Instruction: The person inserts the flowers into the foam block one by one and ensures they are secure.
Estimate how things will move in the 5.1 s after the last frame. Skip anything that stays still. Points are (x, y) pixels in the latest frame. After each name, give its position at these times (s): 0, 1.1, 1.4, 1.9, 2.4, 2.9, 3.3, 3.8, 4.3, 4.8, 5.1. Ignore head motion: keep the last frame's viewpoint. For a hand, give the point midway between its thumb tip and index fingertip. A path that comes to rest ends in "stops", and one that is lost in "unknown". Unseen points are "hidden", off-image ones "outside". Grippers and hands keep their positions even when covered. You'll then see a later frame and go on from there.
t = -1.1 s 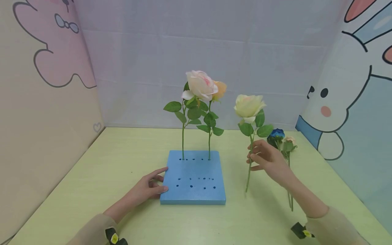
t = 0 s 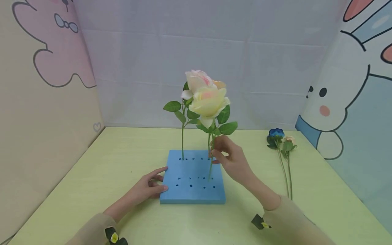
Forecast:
pale yellow rose: (213, 127) (181, 125) (180, 125) (176, 128) (175, 131) (170, 135) stops
right hand: (210, 148) (181, 145) (179, 146) (177, 150) (176, 153) (175, 157) (175, 159) stops

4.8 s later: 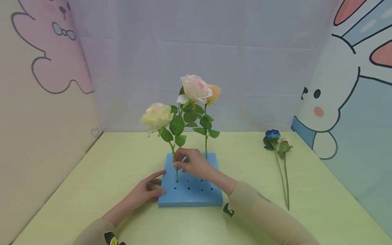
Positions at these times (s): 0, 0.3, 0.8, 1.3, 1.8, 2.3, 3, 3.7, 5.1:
right hand: (173, 164) (173, 164) (173, 165) (173, 166) (184, 159) (205, 149) (243, 144) (266, 150) (285, 167)

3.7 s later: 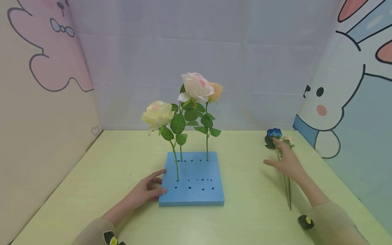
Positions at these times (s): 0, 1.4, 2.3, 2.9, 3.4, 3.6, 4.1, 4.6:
peach rose with dark stem: (288, 144) (288, 144) (289, 157) (288, 158) (287, 157) (287, 156) (288, 138) (274, 123)
right hand: (268, 149) (287, 166) (290, 168) (290, 170) (290, 169) (290, 168) (286, 153) (273, 144)

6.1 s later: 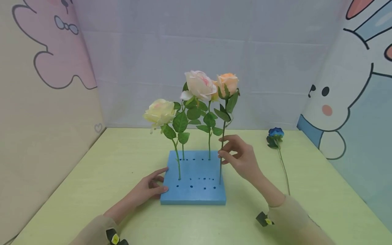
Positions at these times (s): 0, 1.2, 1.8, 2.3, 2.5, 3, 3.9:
peach rose with dark stem: (225, 118) (205, 123) (204, 123) (204, 124) (202, 127) stops
right hand: (219, 147) (198, 149) (197, 152) (197, 157) (196, 159) stops

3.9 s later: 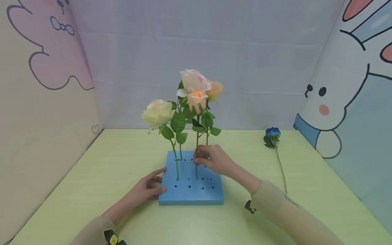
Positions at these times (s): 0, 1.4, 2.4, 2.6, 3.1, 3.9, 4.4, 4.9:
right hand: (194, 161) (194, 162) (194, 164) (194, 164) (198, 161) (223, 157) (246, 151) (265, 149)

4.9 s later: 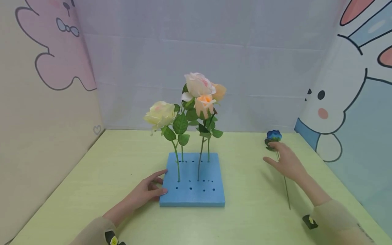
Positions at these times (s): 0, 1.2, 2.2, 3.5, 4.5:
blue rose: (278, 155) (278, 155) (273, 150) (247, 120) (232, 115)
right hand: (266, 151) (278, 161) (271, 159) (242, 139) (223, 143)

